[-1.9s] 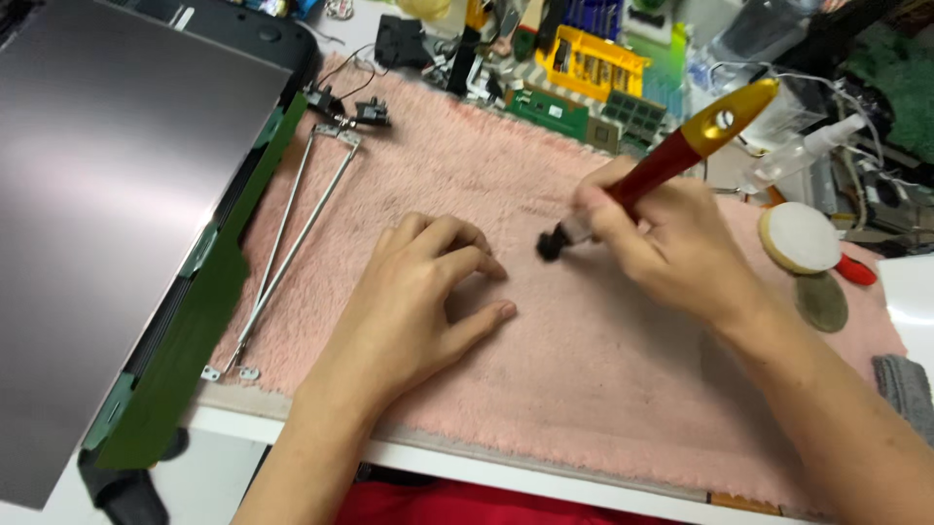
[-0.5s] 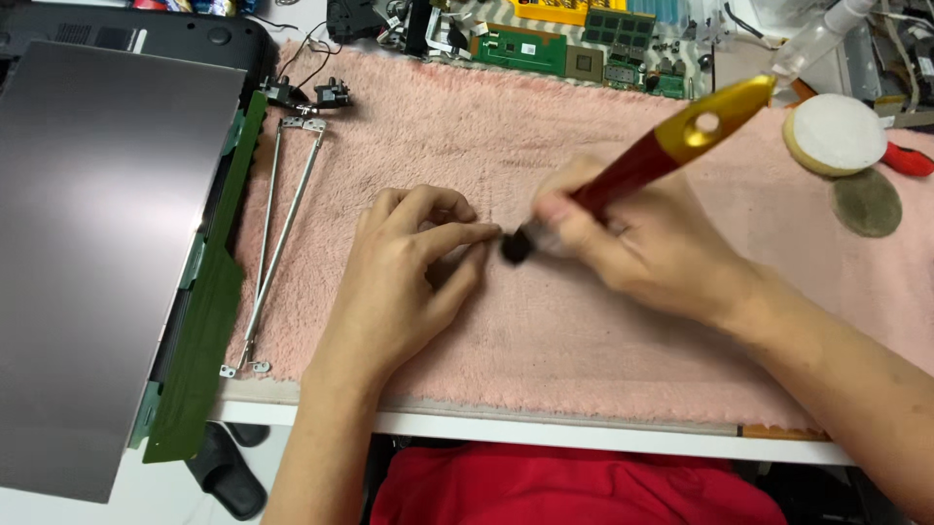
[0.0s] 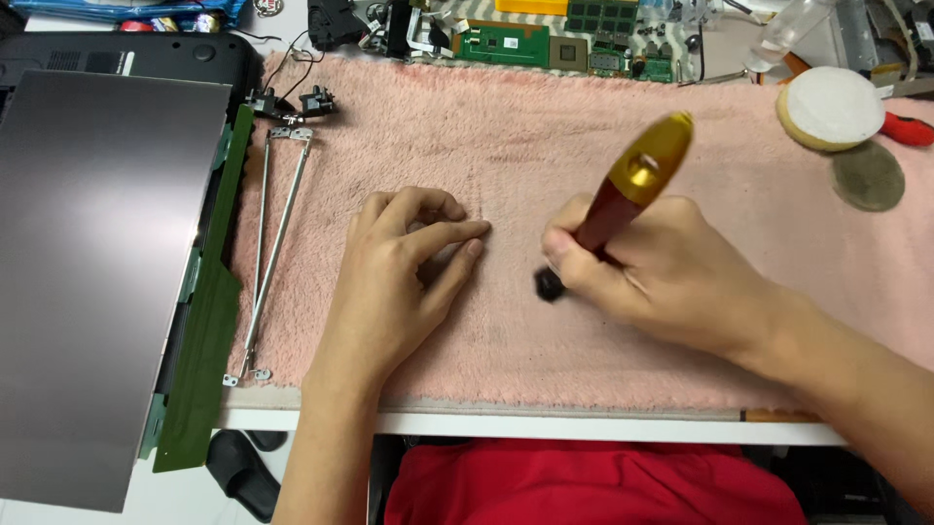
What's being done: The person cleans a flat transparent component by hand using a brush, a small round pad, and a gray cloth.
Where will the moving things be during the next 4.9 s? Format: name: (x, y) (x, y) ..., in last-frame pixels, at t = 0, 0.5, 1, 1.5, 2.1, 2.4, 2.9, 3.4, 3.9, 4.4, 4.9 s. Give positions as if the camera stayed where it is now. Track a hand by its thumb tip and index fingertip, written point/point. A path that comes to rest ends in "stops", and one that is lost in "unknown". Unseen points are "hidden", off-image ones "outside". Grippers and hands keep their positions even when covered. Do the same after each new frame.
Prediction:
red and gold handled brush: (613, 207) (576, 306) (629, 291) (632, 289) (625, 232) (626, 201) (612, 138) (613, 92) (656, 99) (671, 114) (679, 137)
left hand: (480, 247)/(489, 230) (501, 266)/(487, 229) (503, 270)/(489, 231) stops
right hand: (542, 257)/(558, 286) (507, 338)/(517, 339) (580, 305)/(626, 331) (565, 329)/(577, 343) (556, 283)/(559, 305) (559, 243)/(570, 272) (555, 165)/(547, 180) (566, 141)/(582, 197) (596, 140)/(593, 180) (613, 143)/(600, 162) (629, 178)/(632, 212)

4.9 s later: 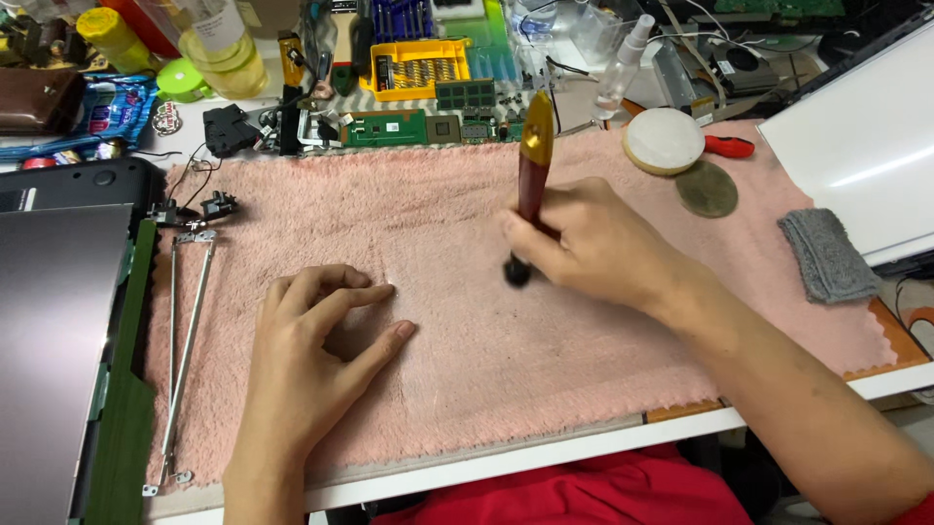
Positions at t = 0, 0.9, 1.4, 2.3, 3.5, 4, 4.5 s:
red and gold handled brush: (531, 190) (568, 250) (553, 316) (620, 296) (588, 223) (617, 169) (595, 169)
right hand: (499, 229)/(513, 256) (527, 281)/(544, 296) (504, 348)/(527, 371) (555, 326)/(573, 348) (541, 256)/(526, 267) (564, 194)/(554, 198) (543, 202)/(536, 227)

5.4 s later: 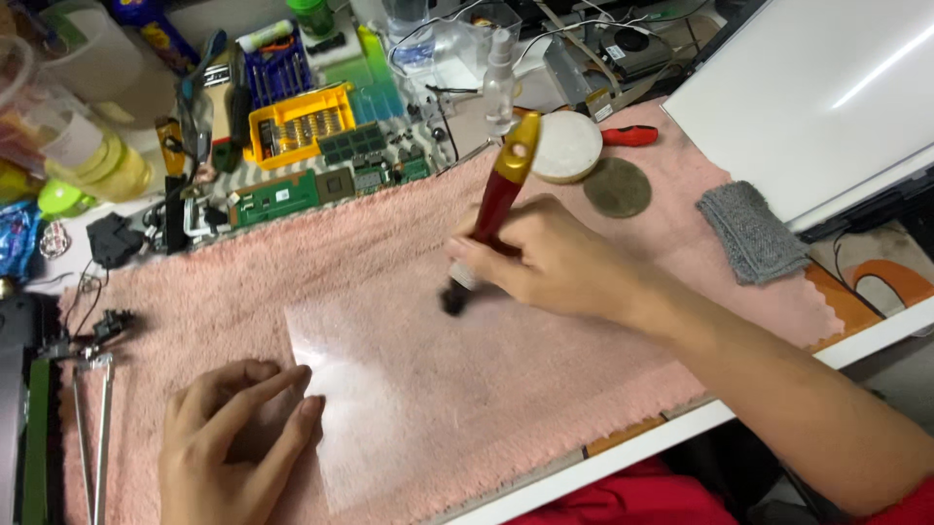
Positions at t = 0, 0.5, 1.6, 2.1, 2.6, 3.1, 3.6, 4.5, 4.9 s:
red and gold handled brush: (493, 209) (499, 196) (581, 243) (575, 329) (674, 309) (677, 327) (661, 248) (594, 222) (601, 189)
left hand: (314, 406)/(298, 370) (331, 414)/(304, 373) stops
right hand: (450, 254)/(466, 288) (457, 231)/(469, 269) (534, 291)/(536, 303) (513, 364)/(514, 382) (594, 328)/(589, 335) (610, 359)/(601, 369) (594, 282)/(579, 288) (542, 245)/(546, 262) (550, 224)/(552, 244)

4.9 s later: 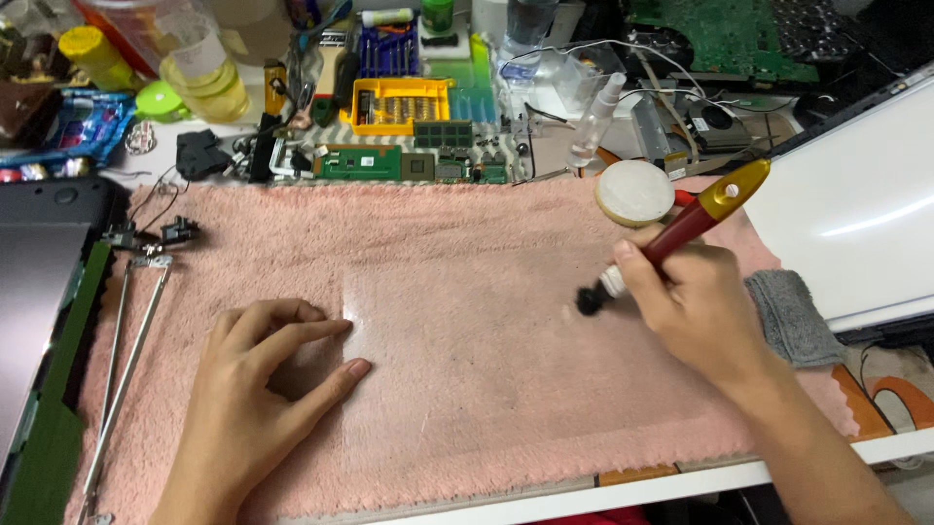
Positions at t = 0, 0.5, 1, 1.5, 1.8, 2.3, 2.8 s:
red and gold handled brush: (676, 236) (654, 220) (635, 218) (676, 210) (697, 182) (673, 218) (691, 258)
left hand: (365, 371)/(351, 331) (365, 370)/(351, 331) (361, 372)/(348, 334) (354, 373)/(337, 329) stops
right hand: (619, 255)/(611, 275) (591, 235)/(581, 259) (583, 231)/(574, 261) (622, 237)/(606, 254) (643, 204)/(628, 222) (623, 241)/(609, 258) (635, 279)/(624, 297)

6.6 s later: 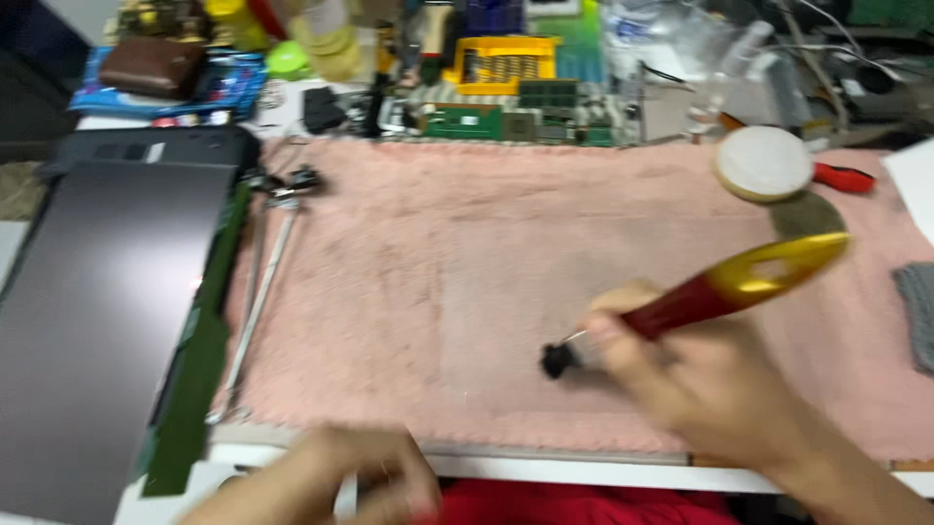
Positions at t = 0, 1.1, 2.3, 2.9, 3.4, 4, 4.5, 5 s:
red and gold handled brush: (686, 305) outside (927, 297) (518, 312) outside (469, 260) (909, 236) (552, 211)
left hand: (413, 462)/(405, 490) (455, 339)/(459, 321) (452, 333)/(457, 321) (449, 329)/(456, 315) (450, 332)/(459, 319) (451, 345)/(442, 277) (452, 348)/(445, 282) (452, 346)/(438, 268)
right hand: (603, 332)/(591, 344) (884, 347)/(856, 354) (853, 319)/(850, 336) (486, 330)/(474, 326) (852, 313)/(842, 331) (439, 286)/(443, 301) (830, 249)/(815, 290) (522, 236)/(526, 277)

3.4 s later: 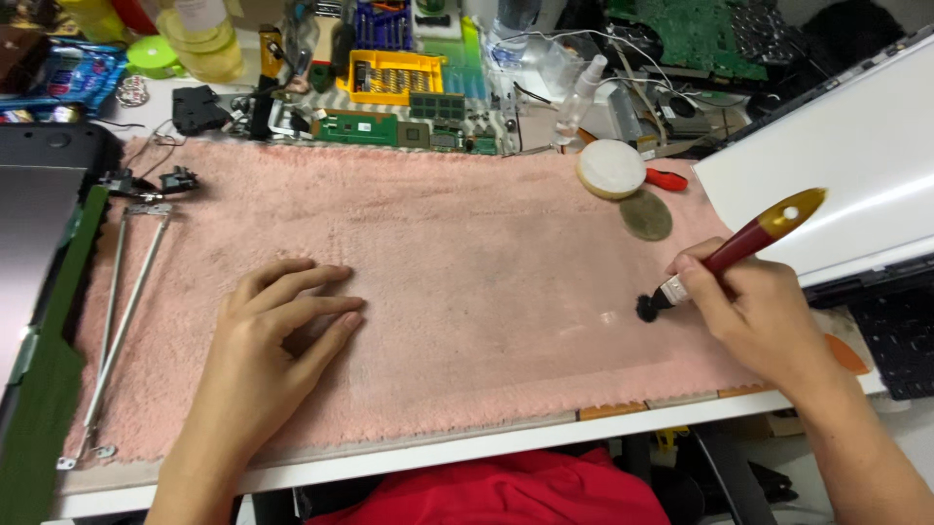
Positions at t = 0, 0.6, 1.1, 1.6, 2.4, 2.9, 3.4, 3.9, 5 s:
red and gold handled brush: (731, 254) (368, 243) (711, 209) (445, 198) (696, 175) (344, 180) (684, 159) (605, 132) (565, 135)
left hand: (354, 320)/(362, 306) (356, 332)/(341, 265) (357, 336)/(345, 272) (356, 334)/(337, 257) (355, 339)/(331, 250) (358, 335)/(354, 281) (355, 337)/(358, 299) (354, 342)/(360, 290) (353, 331)/(352, 294)
right hand: (681, 269)/(677, 287) (338, 266)/(344, 284) (662, 222)/(657, 256) (418, 219)/(426, 261) (653, 183)/(637, 186) (327, 195)/(358, 224) (644, 167)/(635, 194) (584, 120)/(564, 133) (624, 230)/(644, 193)

